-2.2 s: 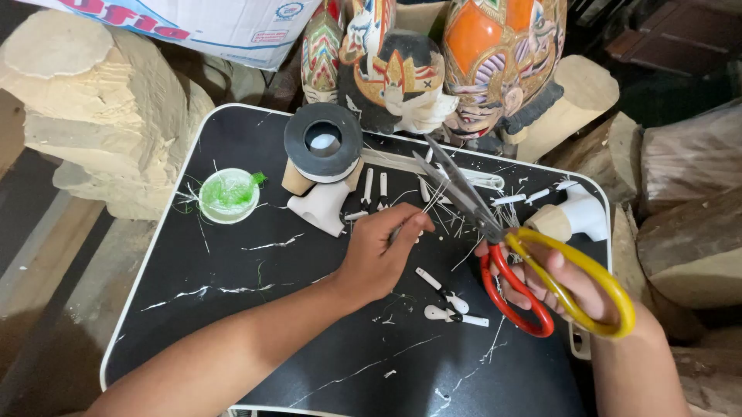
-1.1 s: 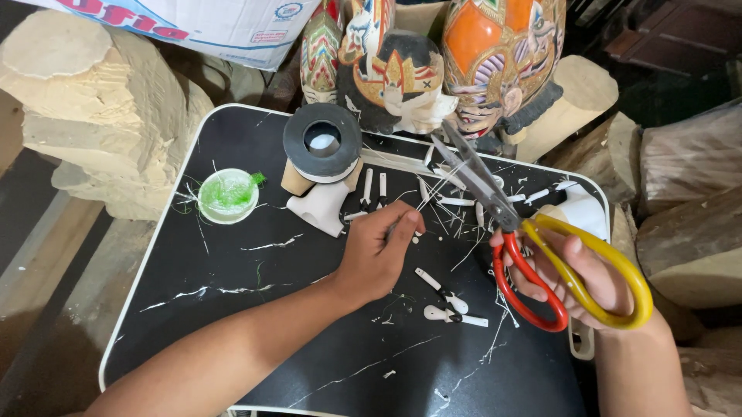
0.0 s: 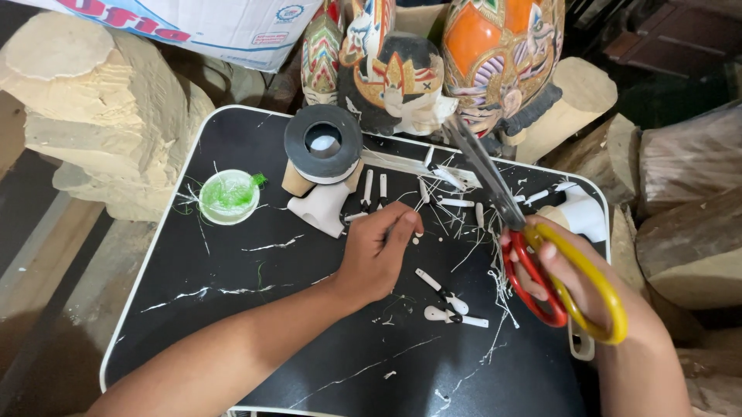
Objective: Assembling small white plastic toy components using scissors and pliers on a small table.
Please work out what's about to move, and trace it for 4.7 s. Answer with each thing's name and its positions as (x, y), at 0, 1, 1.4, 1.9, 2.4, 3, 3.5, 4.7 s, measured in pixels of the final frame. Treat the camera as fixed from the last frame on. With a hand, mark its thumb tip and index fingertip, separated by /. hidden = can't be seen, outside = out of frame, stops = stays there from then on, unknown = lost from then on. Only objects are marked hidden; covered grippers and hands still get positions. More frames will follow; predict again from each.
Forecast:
scissors with red and yellow handles: (524, 237) (478, 270) (473, 267) (473, 276) stops
white jointed puppet arm with string: (415, 235) hidden hidden (429, 256) (428, 246) (434, 245) (450, 255) (451, 273)
left hand: (411, 215)/(419, 237) (426, 236)/(434, 249) (449, 263)/(446, 265) (459, 277)/(456, 254) (451, 248)/(448, 243) (455, 250)/(455, 241) (456, 264)/(454, 245) (456, 266)/(463, 243)
right hand: (542, 247)/(499, 254) (481, 298)/(485, 263) (494, 275)/(498, 253) (484, 266)/(476, 261) (491, 254)/(487, 254) (496, 258)/(491, 261) (497, 247)/(488, 246) (454, 267)/(457, 261)

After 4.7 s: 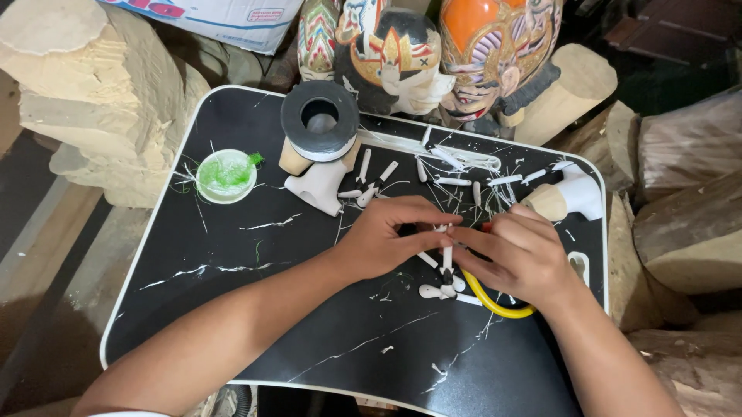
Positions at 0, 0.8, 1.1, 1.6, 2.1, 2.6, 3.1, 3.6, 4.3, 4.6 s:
white jointed puppet arm with string: (446, 247) (462, 217) (459, 218) (451, 219) (447, 218) (458, 209) (446, 207) (445, 224) (453, 241) (454, 242)
left hand: (451, 240)/(458, 217) (444, 227)/(458, 205) (449, 229)/(454, 204) (444, 229)/(444, 213) (443, 224)/(451, 208) (439, 215)/(459, 213) (446, 230)/(453, 220) (447, 225)/(452, 211) (453, 242)/(448, 239) (450, 238)/(444, 240)
right hand: (449, 242)/(452, 235) (459, 224)/(500, 252) (453, 227)/(463, 232) (461, 229)/(464, 239) (463, 229)/(464, 233) (467, 231)/(463, 227) (460, 233)/(455, 225) (473, 234)/(468, 224) (472, 229)/(467, 219) (477, 226)/(467, 217)

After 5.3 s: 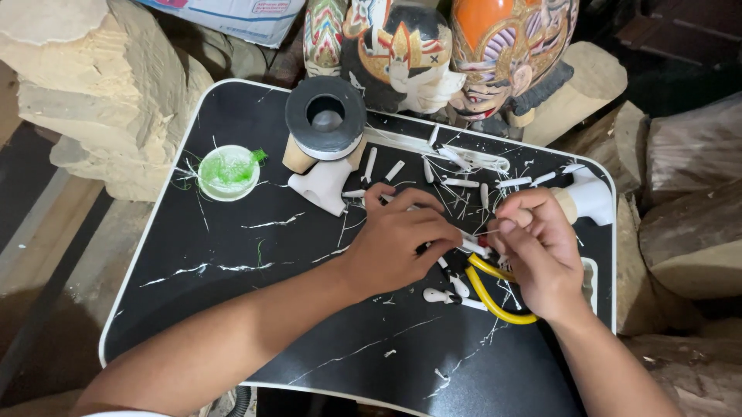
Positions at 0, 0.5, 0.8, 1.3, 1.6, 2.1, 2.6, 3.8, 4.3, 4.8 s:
white jointed puppet arm with string: (468, 243) (461, 230) (462, 229) (450, 228) (448, 228) (447, 228) (444, 219) (434, 219) (426, 218) (436, 229)
left hand: (454, 235)/(458, 243) (447, 222)/(458, 220) (442, 223)/(451, 227) (443, 224)/(451, 222) (451, 222)/(456, 220) (443, 209)/(448, 202) (444, 208)/(449, 201) (447, 216)/(449, 210) (450, 218)/(452, 216) (456, 235)/(457, 221)
right hand: (509, 224)/(500, 211) (490, 239)/(482, 207) (480, 241)/(490, 226) (469, 240)/(455, 232) (450, 248)/(447, 250) (463, 225)/(464, 219) (466, 222)/(463, 215) (451, 236)/(450, 204) (457, 230)/(452, 224) (483, 225)/(472, 221)

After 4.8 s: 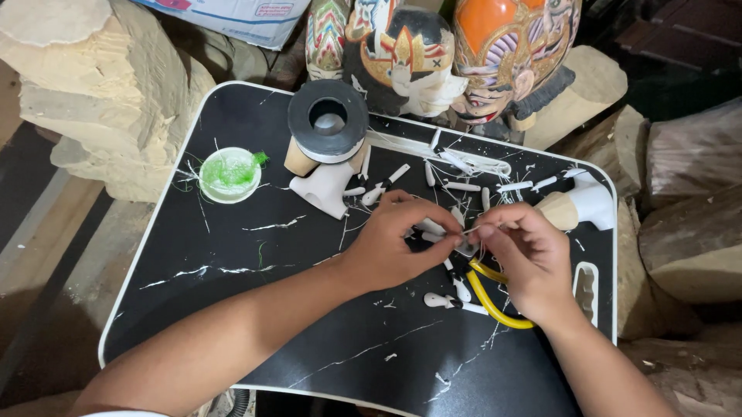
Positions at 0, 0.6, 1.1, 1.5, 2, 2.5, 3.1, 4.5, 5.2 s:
white jointed puppet arm with string: (438, 234) (431, 224) (428, 223) (436, 229) (440, 235) (446, 241) (448, 245) (455, 243) (456, 243)
left hand: (459, 240)/(460, 226) (449, 225)/(456, 212) (446, 218)/(457, 209) (451, 223)/(467, 212) (457, 237)/(463, 226) (457, 232)/(456, 226) (453, 232)/(454, 231) (457, 231)/(459, 226) (448, 229)/(457, 224)
right hand: (485, 230)/(475, 226) (495, 219)/(488, 216) (507, 225)/(488, 233) (472, 239)/(467, 231) (453, 247)/(453, 244) (461, 236)/(457, 229) (457, 235)/(459, 229) (462, 228)/(461, 217) (461, 228)/(459, 221)

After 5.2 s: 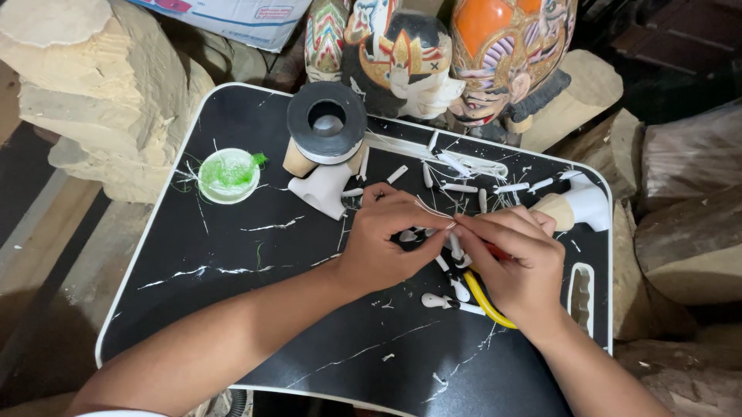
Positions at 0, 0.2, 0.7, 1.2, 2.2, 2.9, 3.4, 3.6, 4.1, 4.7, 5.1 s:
white jointed puppet arm with string: (453, 243) (453, 243) (455, 251) (440, 243) (437, 240) (431, 237) (435, 237) (435, 237) (436, 238) (439, 236) (441, 228)
left hand: (446, 229)/(454, 224) (447, 228)/(456, 219) (449, 228)/(453, 222) (450, 231)/(449, 224) (444, 226)/(445, 215) (443, 219)/(442, 207) (445, 220)/(445, 207) (443, 221)/(447, 200) (445, 223)/(449, 202) (446, 218)/(456, 203) (452, 227)/(457, 196)
right hand: (458, 228)/(456, 221) (458, 228)/(456, 223) (463, 232)/(456, 228) (456, 236)/(454, 234) (460, 222)/(450, 225) (471, 248)/(454, 221) (452, 234)/(451, 218) (454, 226)/(449, 219) (454, 226)/(454, 217) (470, 223)/(466, 215) (474, 218)/(471, 212)

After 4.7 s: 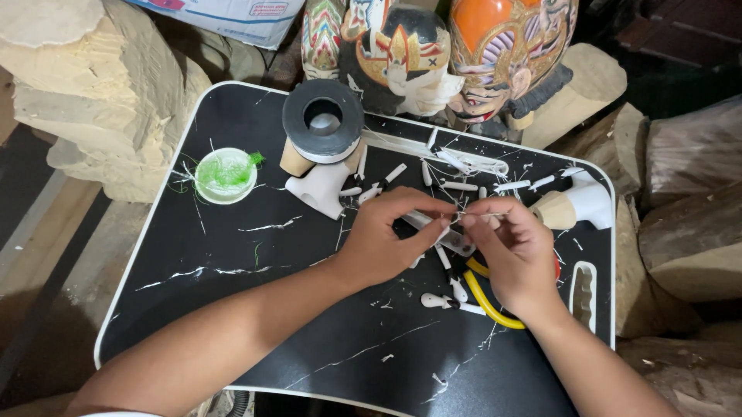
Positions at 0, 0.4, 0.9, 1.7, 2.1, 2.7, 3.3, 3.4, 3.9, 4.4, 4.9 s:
white jointed puppet arm with string: (438, 235) (441, 228) (447, 230) (448, 239) (448, 238) (445, 238) (445, 238) (445, 238) (448, 239) (452, 237) (454, 240)
left hand: (445, 217)/(455, 202) (452, 227)/(456, 195) (445, 220)/(453, 187) (451, 231)/(453, 181) (451, 231)/(447, 189) (449, 225)/(450, 186) (447, 229)/(440, 184) (448, 230)/(443, 187) (454, 229)/(448, 188) (448, 225)/(455, 203) (450, 231)/(451, 214)
right hand: (470, 222)/(466, 214) (474, 217)/(471, 210) (470, 215)/(469, 208) (459, 222)/(459, 212) (464, 218)/(464, 208) (458, 223)/(458, 212) (463, 219)/(463, 209) (463, 219)/(462, 209) (459, 222)/(460, 212) stops

